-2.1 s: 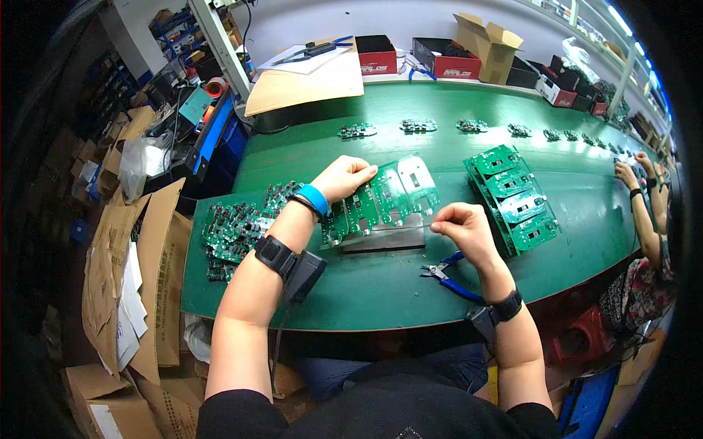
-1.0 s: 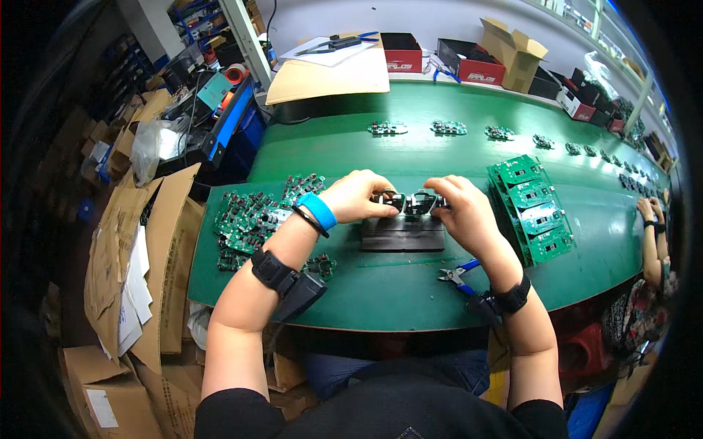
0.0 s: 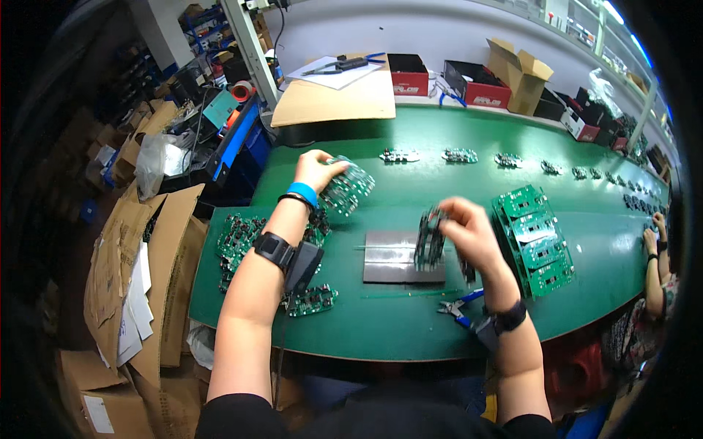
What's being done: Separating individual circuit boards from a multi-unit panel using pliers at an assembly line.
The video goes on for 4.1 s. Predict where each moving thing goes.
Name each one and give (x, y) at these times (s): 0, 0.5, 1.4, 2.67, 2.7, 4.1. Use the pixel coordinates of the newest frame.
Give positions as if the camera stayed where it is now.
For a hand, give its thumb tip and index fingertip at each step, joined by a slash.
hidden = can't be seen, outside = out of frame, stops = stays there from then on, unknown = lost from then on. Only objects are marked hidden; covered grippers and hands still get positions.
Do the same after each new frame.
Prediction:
green four-board circuit panel: (534, 239) (534, 239) (534, 239) (534, 239) (534, 239) (454, 251)
small green circuit board: (338, 195) (334, 173) (309, 168) stops
small green circuit board: (355, 177) (340, 162) (357, 158) stops
pair of small green circuit boards: (433, 239) (429, 272) (436, 250) (255, 240) (257, 239) (254, 247)
thin green panel edge strip: (390, 247) (390, 247) hidden (407, 287) (407, 287) (419, 299)
left hand: (345, 165)/(333, 161) (326, 147)/(309, 145) (439, 255)/(431, 227) (259, 236)/(256, 235) (256, 235)/(255, 235) (378, 301)/(392, 278)
right hand: (440, 223)/(435, 213) (435, 260)/(425, 247) (445, 245)/(440, 228) (457, 282)/(451, 278) (458, 285)/(452, 280) (447, 304)/(480, 240)

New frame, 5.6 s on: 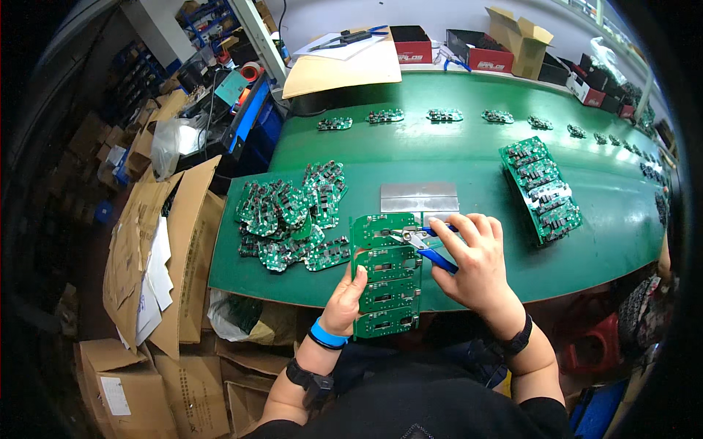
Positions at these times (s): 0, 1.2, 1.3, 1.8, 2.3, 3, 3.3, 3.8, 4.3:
blue-handled cutting pliers: (428, 243) (430, 247) (430, 247) (433, 258) (446, 254) (422, 265) (423, 264) (443, 255) (423, 264)
green four-board circuit panel: (387, 274) (389, 278) (390, 278) (368, 278) (376, 266) (384, 267) (387, 271) (371, 268) (387, 274)
left hand: (360, 265)/(375, 247) (365, 269)/(378, 251) (366, 270)/(378, 250) (330, 260)/(372, 244) (335, 254)/(381, 247) (355, 258)/(373, 238) (355, 257)/(377, 240) (337, 254)/(379, 249) (353, 259)/(376, 243)
right hand: (440, 264)/(436, 222) (447, 266)/(438, 230) (448, 265)/(439, 228) (445, 279)/(443, 243) (456, 275)/(455, 234) (440, 283)/(430, 243) (446, 276)/(432, 240) (460, 275)/(450, 236) (441, 274)/(428, 241)

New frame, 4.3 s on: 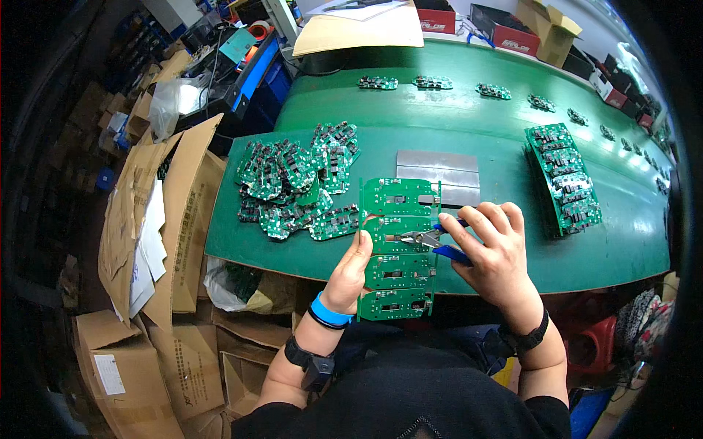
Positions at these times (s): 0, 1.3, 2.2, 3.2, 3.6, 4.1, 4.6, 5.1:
blue-handled cutting pliers: (438, 241) (457, 236) (463, 243) (429, 261) (428, 261) (435, 254) (426, 262) (426, 259)
green four-board circuit panel: (399, 249) (390, 248) (380, 233) stops
left hand: (363, 230)/(389, 215) (354, 228)/(388, 220) (335, 217)/(383, 204) (353, 215)/(379, 197) (351, 214)/(377, 196) stops
right hand: (457, 255)/(448, 218) (475, 254)/(467, 216) (474, 266)/(473, 222) (447, 280)/(439, 237) (448, 281)/(438, 237) (452, 279)/(444, 237) (447, 280)/(436, 240) (447, 280)/(438, 242)

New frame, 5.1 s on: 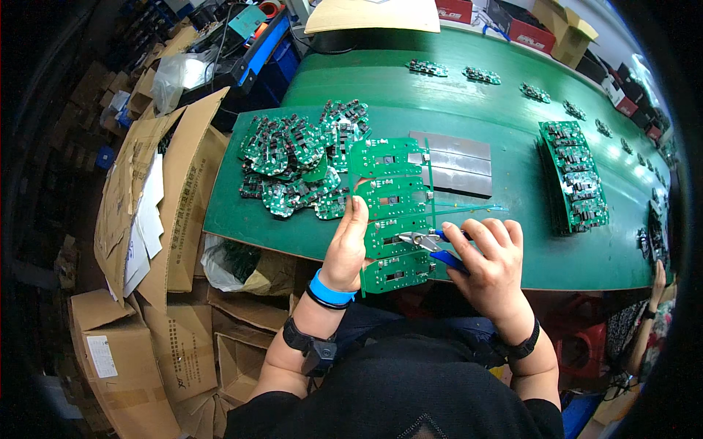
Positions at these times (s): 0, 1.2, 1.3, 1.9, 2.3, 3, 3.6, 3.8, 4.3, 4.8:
blue-handled cutting pliers: (436, 245) (435, 266) (431, 264) (429, 261) (428, 262) (426, 262) (478, 225) (491, 234) (528, 231) (528, 231)
green four-board circuit panel: (392, 214) (379, 202) (379, 201) (381, 199) (379, 199) (376, 199) (401, 233) (400, 230) (432, 260) (408, 245)
left hand: (357, 194)/(387, 178) (338, 182)/(386, 174) (340, 181)/(382, 169) (346, 179)/(382, 166) unknown
right hand: (455, 268)/(450, 228) (456, 284)/(449, 239) (452, 285)/(443, 241) (454, 282)/(442, 238) (455, 283)/(442, 238) (454, 281)/(443, 241) (479, 251)/(483, 214) (487, 256)/(497, 214) (469, 253)/(472, 246) (469, 223)/(471, 222)

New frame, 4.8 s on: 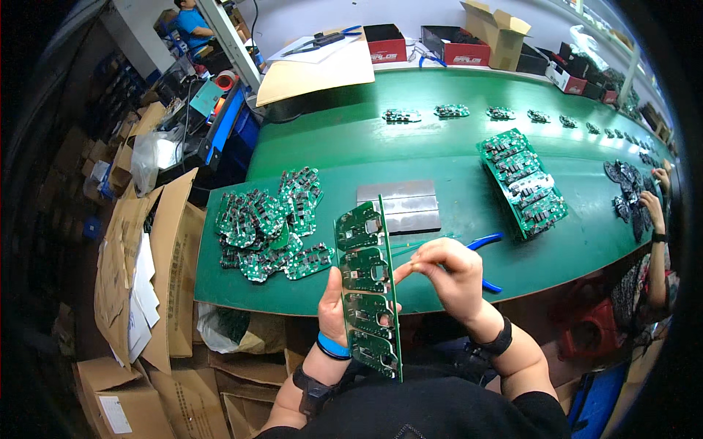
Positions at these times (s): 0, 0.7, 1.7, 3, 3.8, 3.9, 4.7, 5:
green four-board circuit panel: (369, 290) (396, 178) (398, 172) (397, 186) hidden hidden hidden hidden
small green circuit board: hidden hidden hidden hidden (345, 167) (342, 162) (323, 122) (335, 120)
small green circuit board: hidden hidden hidden hidden (366, 150) (363, 143) (381, 110) (381, 110)
pair of small green circuit boards: hidden hidden hidden hidden (428, 154) (431, 160) (433, 222) (432, 213)
thin green panel edge strip: hidden hidden (423, 203) (407, 248) stops
left hand: (326, 264)/(383, 256) (393, 175)/(398, 157) (411, 158)/(383, 151) (393, 192)/(385, 187) (362, 139)/(353, 141) (356, 135)/(347, 138) (300, 105)/(300, 117) (325, 94)/(327, 105)
right hand: (420, 260)/(421, 258) (409, 251)/(423, 253) (452, 211)/(453, 201) (416, 183)/(422, 178) (429, 131)/(428, 125) (432, 133)/(431, 125) (419, 206)/(414, 199) (426, 194)/(421, 186)

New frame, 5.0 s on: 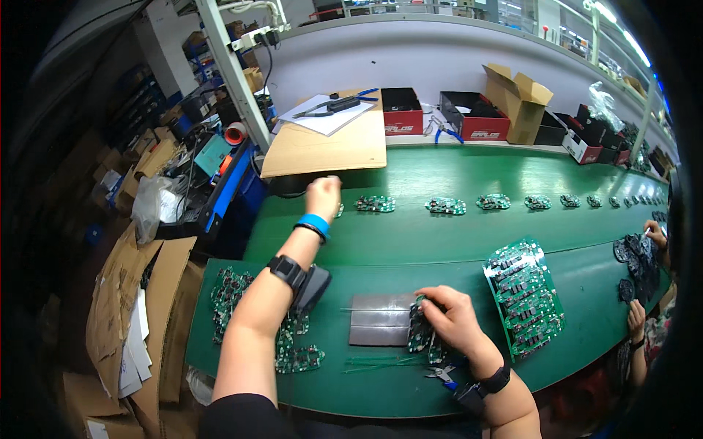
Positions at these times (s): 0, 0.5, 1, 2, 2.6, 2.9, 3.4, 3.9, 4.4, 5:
blue-handled cutting pliers: (450, 380) (450, 380) (450, 380) (450, 380) (450, 380) (461, 383) (383, 381) (386, 384) (389, 382) (393, 384)
green four-board circuit panel: (524, 297) (524, 297) (524, 297) (554, 268) (350, 355) (349, 359) (350, 389) (353, 390) (352, 389) (336, 384)
pair of small green circuit boards: (424, 329) (363, 306) (243, 285) (246, 290) (233, 308) stops
thin green panel edge strip: (378, 309) (378, 309) (379, 363) (391, 379) (391, 379) (391, 379) hidden hidden hidden hidden
left hand: (336, 174)/(337, 183) (368, 306)/(370, 277) (254, 290)/(248, 274) (246, 277)/(228, 277) (328, 341)/(331, 320) (317, 338)/(341, 326) (326, 375)/(348, 348) (328, 377)/(350, 350) (328, 376)/(349, 350) (299, 359)/(344, 347)
right hand: (424, 303)/(420, 292) (435, 302)/(432, 281) (458, 320)/(453, 321) (574, 308)/(575, 279) (458, 392)/(480, 335) (463, 383)/(472, 358) (407, 382)/(399, 348) (412, 382)/(405, 352) (412, 380)/(408, 354) (413, 389)/(411, 360)

